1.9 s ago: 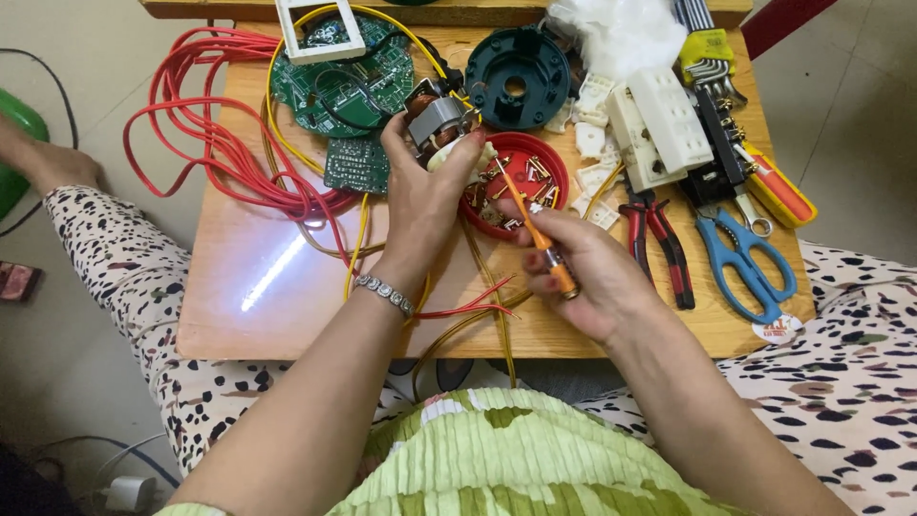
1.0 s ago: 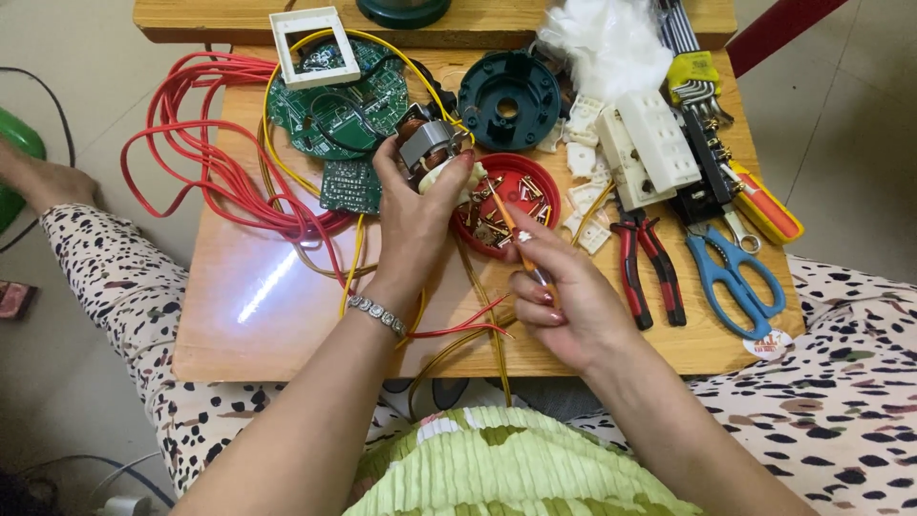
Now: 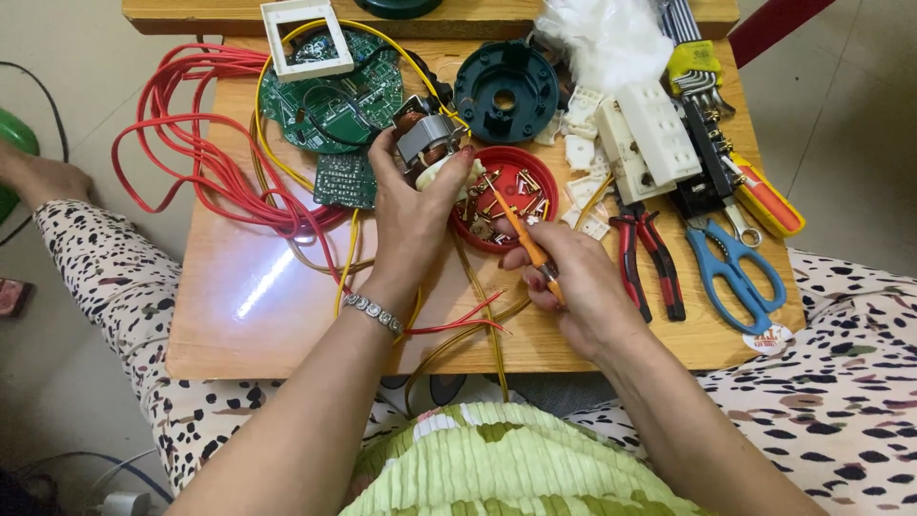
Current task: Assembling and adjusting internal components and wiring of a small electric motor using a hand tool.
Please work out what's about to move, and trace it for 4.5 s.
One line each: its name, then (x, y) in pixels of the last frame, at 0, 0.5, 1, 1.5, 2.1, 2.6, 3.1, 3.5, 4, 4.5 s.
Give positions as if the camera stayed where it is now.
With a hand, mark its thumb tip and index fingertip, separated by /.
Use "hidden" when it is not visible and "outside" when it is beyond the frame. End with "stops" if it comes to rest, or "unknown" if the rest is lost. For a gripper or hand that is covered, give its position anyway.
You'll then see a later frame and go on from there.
orange screwdriver: (526, 241) (525, 241) (523, 237) (525, 243) (514, 219) (515, 224) (514, 220) (529, 208) (527, 189) (518, 195)
left hand: (482, 149)/(398, 125) (482, 150)/(398, 123) (482, 150)/(398, 123) (478, 151)/(398, 122) (480, 154)/(399, 124) (482, 150)/(402, 124) (481, 151)/(401, 124) (476, 149)/(398, 125) (477, 158)/(399, 124) (453, 161)/(384, 108)
right hand: (523, 219)/(503, 222) (527, 230)/(517, 214) (526, 228)/(512, 227) (523, 232)/(512, 223) (514, 237)/(506, 228) (503, 251)/(513, 224) (513, 239)/(512, 215) (517, 225)/(509, 207) (489, 190)/(489, 185) (488, 191)/(475, 170)

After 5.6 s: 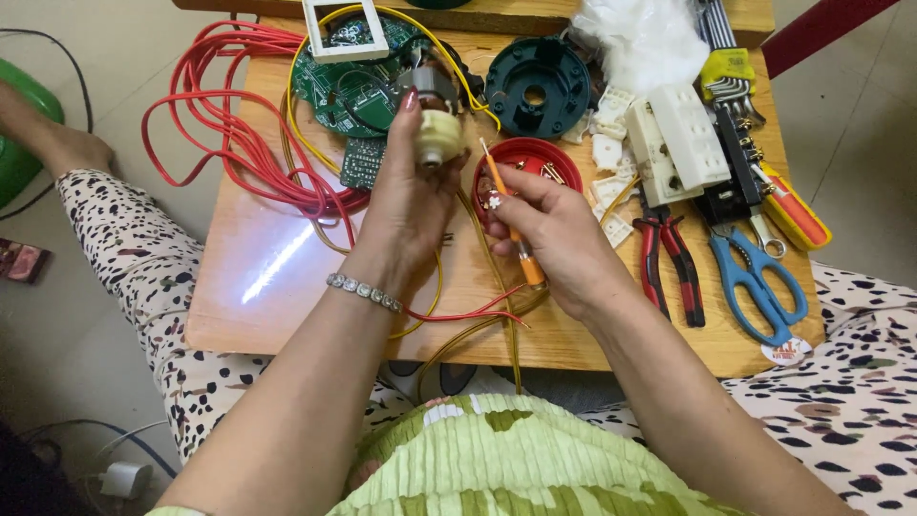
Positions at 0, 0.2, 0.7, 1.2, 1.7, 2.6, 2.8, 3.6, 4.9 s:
small electric motor: (433, 95) (435, 92) (419, 115) (420, 121) stops
orange screwdriver: (512, 216) (512, 218) (511, 213) (513, 212) (518, 219) (517, 220) (519, 220) (496, 184) (511, 212)
cream plastic domed cap: (437, 140) (455, 133) (446, 157) (447, 160) (446, 163) stops
left hand: (411, 99)/(429, 105) (430, 95)/(453, 101) (433, 111)/(445, 123) (440, 119)/(448, 124) (439, 125)/(447, 129) (440, 120)/(449, 131) (442, 124)/(449, 130) (446, 122)/(453, 128) (449, 127)/(454, 131)
right hand: (495, 210)/(488, 172) (501, 203)/(498, 184) (506, 193)/(501, 184) (514, 195)/(506, 186) (513, 190)/(509, 199) (514, 193)/(497, 197) (513, 187)/(502, 196) (511, 200)/(497, 191) (506, 209)/(502, 187)

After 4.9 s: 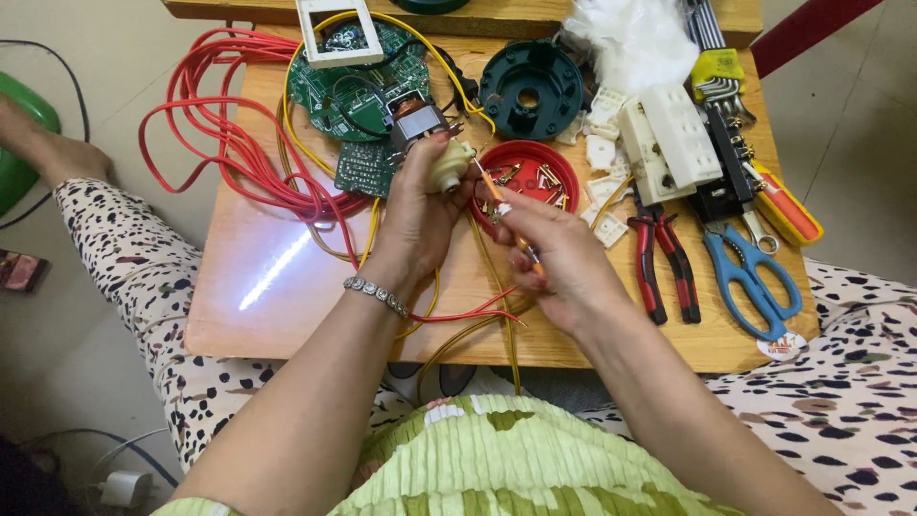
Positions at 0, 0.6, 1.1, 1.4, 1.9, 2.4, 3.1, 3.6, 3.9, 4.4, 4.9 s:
orange screwdriver: (507, 215) (509, 227) (513, 225) (519, 229) (509, 213) (516, 227) (520, 228) (521, 230) (505, 200) stops
right hand: (503, 212)/(498, 190) (490, 216)/(487, 208) (499, 216)/(500, 187) (513, 206)/(488, 197) (506, 214)/(505, 193) (500, 218)/(499, 180) (508, 217)/(494, 208) (512, 216)/(503, 186) (500, 220)/(503, 186) (509, 217)/(507, 195) (525, 214)/(516, 205)

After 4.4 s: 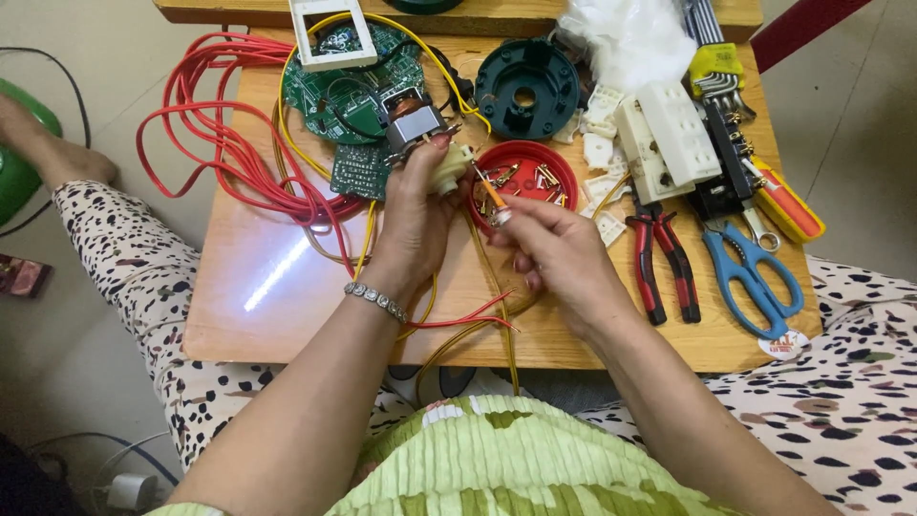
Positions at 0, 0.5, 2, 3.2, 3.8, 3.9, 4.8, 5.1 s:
small electric motor: (417, 125) (416, 126) (431, 133) (440, 136) (438, 137) (439, 138) (431, 129) (430, 130)
orange screwdriver: (499, 202) (505, 201) (513, 152) (500, 158) (504, 164) (506, 164) (490, 160) (491, 166)
cream plastic domed cap: (447, 171) (449, 169) (457, 178) stops
left hand: (445, 134)/(441, 144) (450, 130)/(433, 143) (483, 148)/(449, 145) (498, 143)/(457, 147) (492, 143)/(456, 152) (492, 142)/(454, 150) (439, 129)/(450, 153) (431, 130)/(448, 150)
right hand: (505, 221)/(503, 198) (520, 218)/(512, 208) (495, 183)/(489, 184) (500, 191)/(492, 191) (497, 193)/(501, 180) (503, 196)/(505, 184) (462, 170)/(479, 170) (455, 188)/(475, 169)

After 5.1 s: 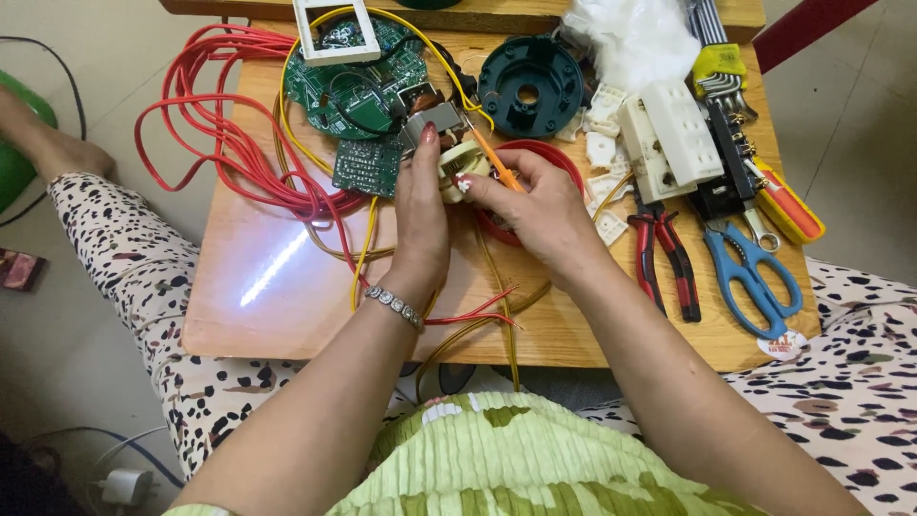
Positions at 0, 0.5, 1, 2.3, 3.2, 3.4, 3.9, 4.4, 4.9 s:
orange screwdriver: (496, 161) (506, 163) (510, 159) (538, 150) (536, 155) (552, 144) (588, 147) (532, 159) (529, 151)
cream plastic domed cap: (467, 176) (481, 182) (490, 188) (505, 185) (511, 185) (507, 188) (517, 188) (515, 191) (509, 190)
cream plastic slotted disc: (461, 169) (465, 177) hidden (501, 180) (518, 177) (524, 159) (566, 173) hidden hidden
left hand: (436, 123)/(451, 144) (451, 107)/(456, 137) (515, 161)/(460, 144) (480, 160)/(444, 142) (496, 171)/(450, 141) (492, 170)/(445, 141) (511, 169)/(446, 135) (495, 172)/(438, 135) (487, 165)/(434, 136)
right hand: (459, 183)/(478, 164) (477, 196)/(498, 164) (491, 197)/(506, 158) (516, 185)/(529, 157) (507, 195)/(547, 167) (515, 175)/(553, 158) (560, 186)/(602, 155) (542, 182)/(537, 167) (533, 177)/(538, 170)

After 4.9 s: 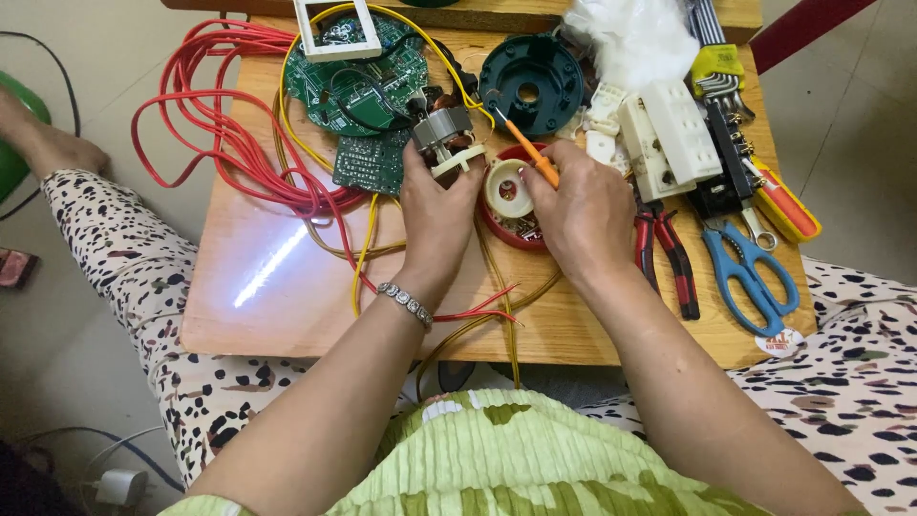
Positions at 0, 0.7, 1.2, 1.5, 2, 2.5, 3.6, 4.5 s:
orange screwdriver: (529, 149) (674, 105) (665, 102) (616, 117) (578, 148) (609, 129) (574, 150) (504, 171)
cream plastic domed cap: (509, 188) (614, 118) (610, 84) stops
cream plastic slotted disc: hidden (564, 175) (564, 175) (564, 175) (558, 170) (575, 142) stops
left hand: (487, 163)/(434, 134) (484, 175)/(436, 138) (487, 167)/(437, 134) (487, 163)/(437, 133) (489, 164)/(438, 131) (488, 161)/(435, 128) (503, 162)/(452, 134) (419, 117)/(426, 133)
right hand: (533, 175)/(538, 167) (656, 115)/(667, 123) (623, 113)/(641, 118) (594, 141)/(608, 141) (546, 185)/(586, 156) (589, 147)/(607, 146) (572, 168)/(570, 143) (526, 197)/(510, 175)

